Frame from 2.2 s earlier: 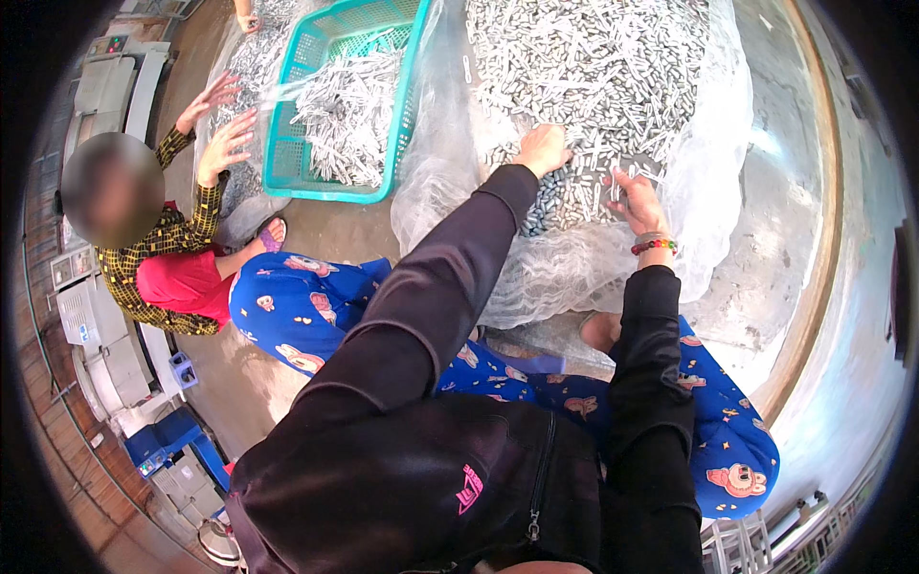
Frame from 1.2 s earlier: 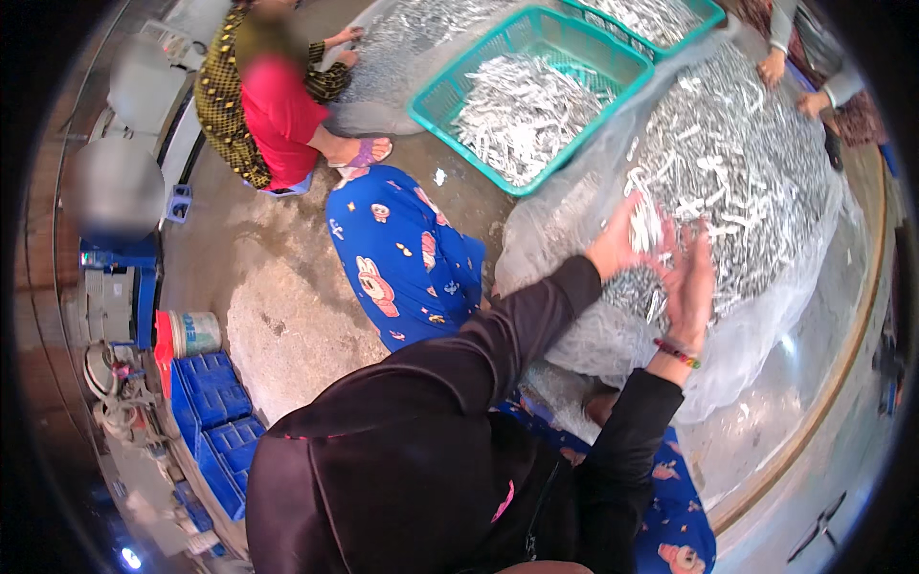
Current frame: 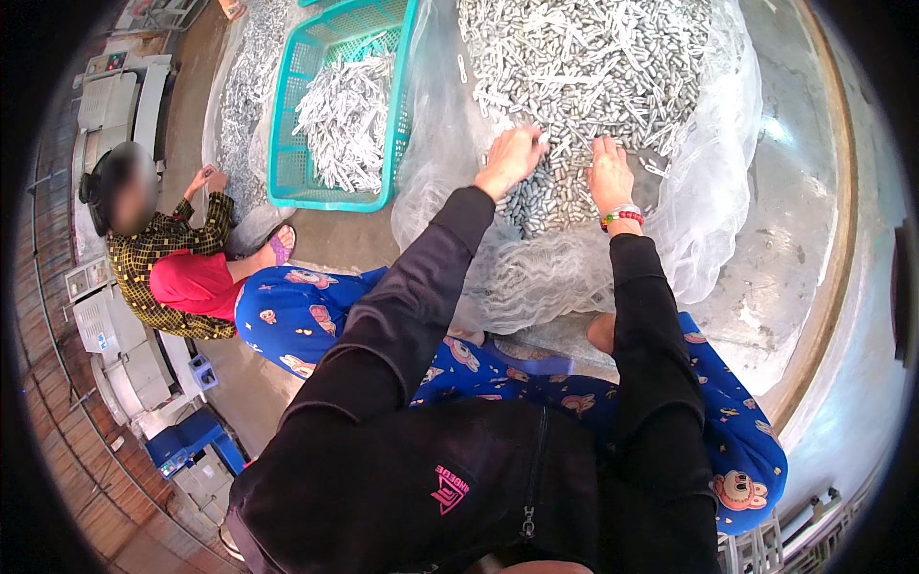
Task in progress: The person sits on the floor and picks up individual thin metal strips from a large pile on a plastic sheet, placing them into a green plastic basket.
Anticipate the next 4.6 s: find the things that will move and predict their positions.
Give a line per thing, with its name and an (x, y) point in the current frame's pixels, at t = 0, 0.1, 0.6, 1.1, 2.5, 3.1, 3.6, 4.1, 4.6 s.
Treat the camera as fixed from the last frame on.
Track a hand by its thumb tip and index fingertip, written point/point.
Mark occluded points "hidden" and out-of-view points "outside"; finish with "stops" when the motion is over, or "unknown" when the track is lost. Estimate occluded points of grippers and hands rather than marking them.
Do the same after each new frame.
bunch of thin metal strips: hidden hidden hidden hidden (490, 123) (518, 134) (541, 144) (546, 166) (565, 177)
left hand: (545, 152)/(540, 142) (551, 131)/(539, 123) (570, 159)/(552, 161) (594, 219)/(588, 216) (499, 127)/(498, 122) (542, 153)/(521, 144) (545, 156)/(546, 155) (556, 150)/(573, 139) (573, 187)/(559, 171)
right hand: (593, 165)/(596, 151) (590, 173)/(600, 165) (605, 167)/(620, 181) (661, 168)/(656, 177) (612, 150)/(629, 145) (580, 180)/(593, 173) (598, 184)/(620, 151) (604, 165)/(609, 149) (621, 174)/(620, 179)

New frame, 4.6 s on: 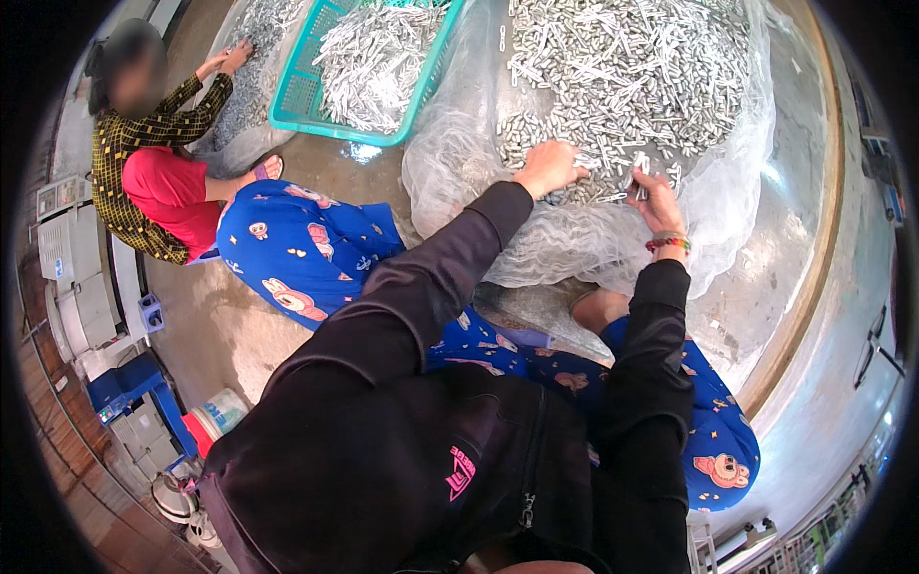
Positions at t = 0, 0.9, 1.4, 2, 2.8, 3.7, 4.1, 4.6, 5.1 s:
bunch of thin metal strips: (582, 161) (599, 143) (594, 139) (588, 134) hidden hidden hidden hidden hidden
left hand: (588, 171)/(576, 155) (593, 151)/(586, 141) (599, 166)/(591, 157) (573, 123)/(603, 134) (638, 143)/(632, 146) (621, 128)/(612, 122) (587, 161)/(580, 151) (575, 127)/(566, 122) (623, 131)/(597, 116)
right hand: (636, 170)/(633, 175) (617, 189)/(629, 190) (606, 190)/(624, 194) (580, 142)/(599, 124) (687, 186)/(704, 194) (620, 165)/(625, 164) (639, 163)/(639, 157) (675, 147)/(664, 155) (657, 166)/(668, 156)

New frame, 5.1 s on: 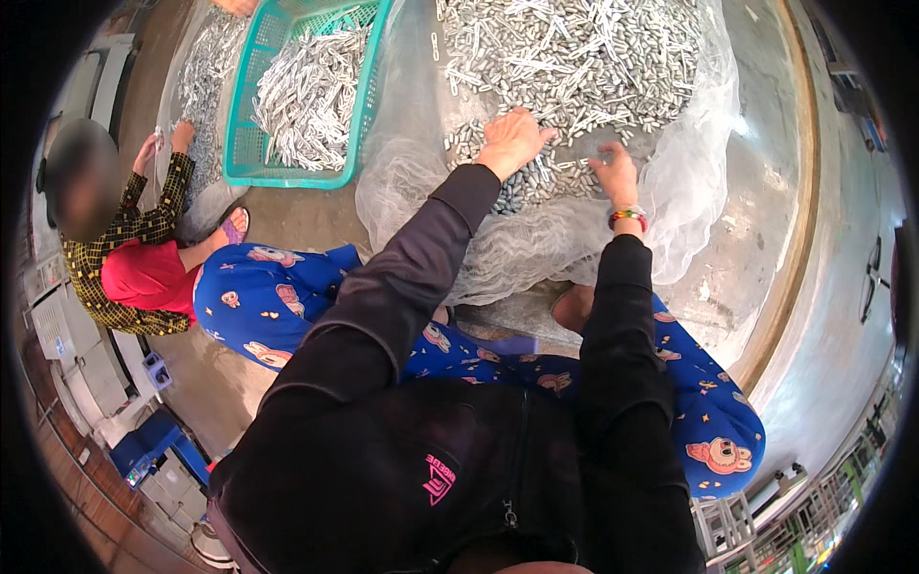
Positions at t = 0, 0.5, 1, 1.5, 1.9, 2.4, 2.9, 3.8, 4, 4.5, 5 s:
bunch of thin metal strips: hidden hidden hidden (558, 125) (549, 76) hidden hidden (504, 125) (485, 173) (521, 165) (326, 75)
left hand: (549, 133)/(520, 123) (533, 138)/(524, 135) (519, 181)/(520, 176) (559, 136)/(553, 122) (550, 69)/(554, 73) (546, 129)/(543, 120) (514, 146)/(495, 144) (510, 133)/(501, 140) (490, 186)/(472, 178) (523, 140)/(534, 149) (297, 97)/(332, 54)
right hand: (595, 159)/(605, 146) (565, 185)/(579, 182) (574, 157)/(591, 154) (568, 150)/(571, 156) (584, 122)/(595, 119) (573, 146)/(580, 140) (535, 184)/(545, 181) (545, 183)/(566, 182) (561, 171)/(569, 176) (569, 137)/(570, 138) (585, 112)/(596, 87)

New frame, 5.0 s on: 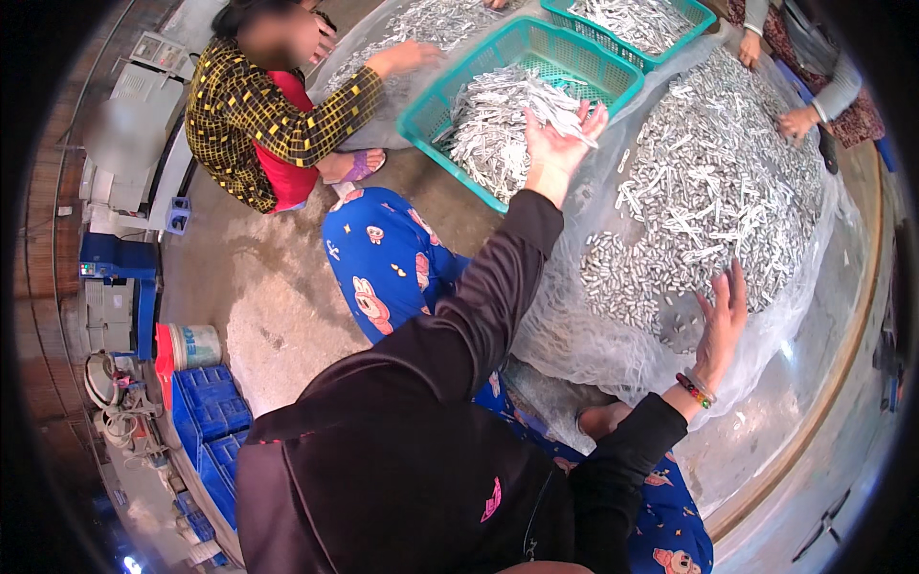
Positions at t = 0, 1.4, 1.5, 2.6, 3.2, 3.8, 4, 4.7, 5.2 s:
bunch of thin metal strips: hidden hidden hidden hidden hidden hidden (637, 244) (616, 251) (619, 254)
left hand: (526, 111)/(570, 101) (662, 258)/(662, 241) (661, 263)/(661, 246) (599, 292)/(593, 283) (637, 234)/(629, 261) (628, 257)/(618, 244) (637, 252)/(624, 242) (620, 277)/(612, 260) (626, 259)/(625, 256)
right hand: (726, 279)/(736, 265) (673, 249)/(676, 258) (671, 251)/(672, 258) (627, 302)/(640, 299) (698, 283)/(688, 293) (681, 289)/(683, 275) (688, 287)/(686, 276) (658, 288)/(673, 287) (656, 287)/(665, 286)

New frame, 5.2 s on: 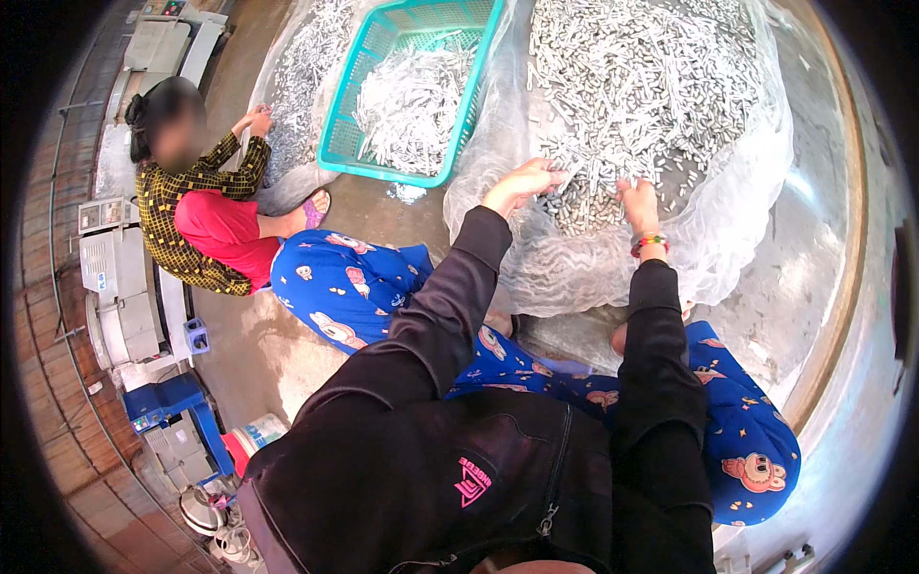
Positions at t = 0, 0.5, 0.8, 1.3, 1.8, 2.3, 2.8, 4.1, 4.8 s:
bunch of thin metal strips: (560, 172) (564, 167) (566, 163) hidden hidden hidden (587, 181) hidden hidden
left hand: (568, 174)/(569, 171) (593, 212)/(571, 202) (572, 161)/(567, 161) (576, 180)/(563, 167) (579, 168)/(576, 168) (574, 166)/(565, 155) (581, 155)/(606, 162) (597, 175)/(591, 149) (597, 149)/(582, 149)
right hand: (619, 184)/(630, 178) (631, 189)/(639, 187) (616, 196)/(627, 195) (607, 190)/(621, 181) (647, 188)/(663, 190) (640, 176)/(655, 184) (629, 146)/(626, 162) (625, 189)/(631, 182) (604, 190)/(607, 163)

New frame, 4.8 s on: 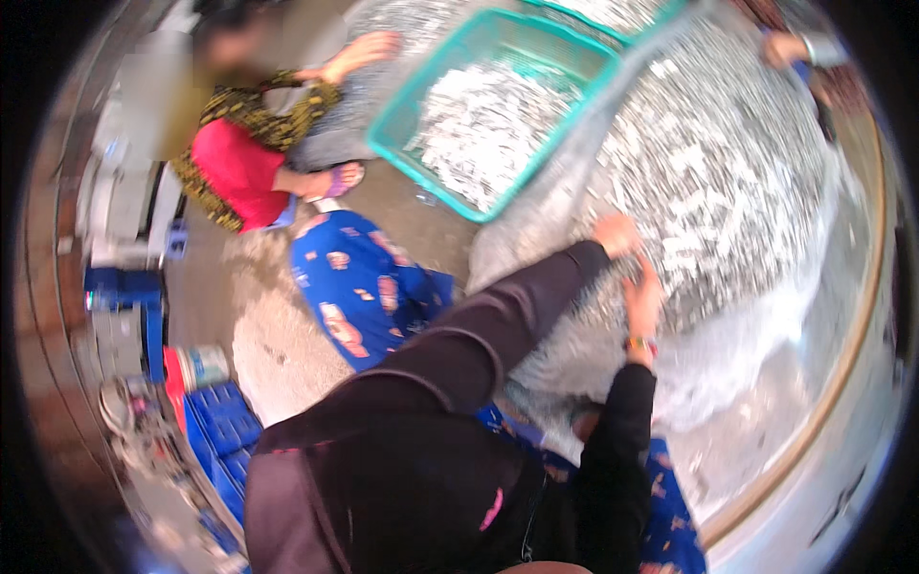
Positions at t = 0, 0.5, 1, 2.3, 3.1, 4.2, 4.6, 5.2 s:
bunch of thin metal strips: hidden (633, 266) (638, 217) hidden (649, 233) (627, 202) (620, 192) hidden
left hand: (635, 243)/(621, 236) (636, 272)/(629, 259) (644, 228)/(644, 225) (592, 227)/(587, 222) (651, 257)/(639, 255) (637, 268)/(635, 264) (633, 210)/(623, 204) (608, 237)/(608, 233)
right hand: (625, 283)/(638, 260) (643, 290)/(646, 282) (681, 282)/(678, 273) (652, 265)/(663, 276) (691, 294)/(689, 315) (671, 272)/(686, 287) (690, 264)/(682, 275) (637, 251)/(654, 248)

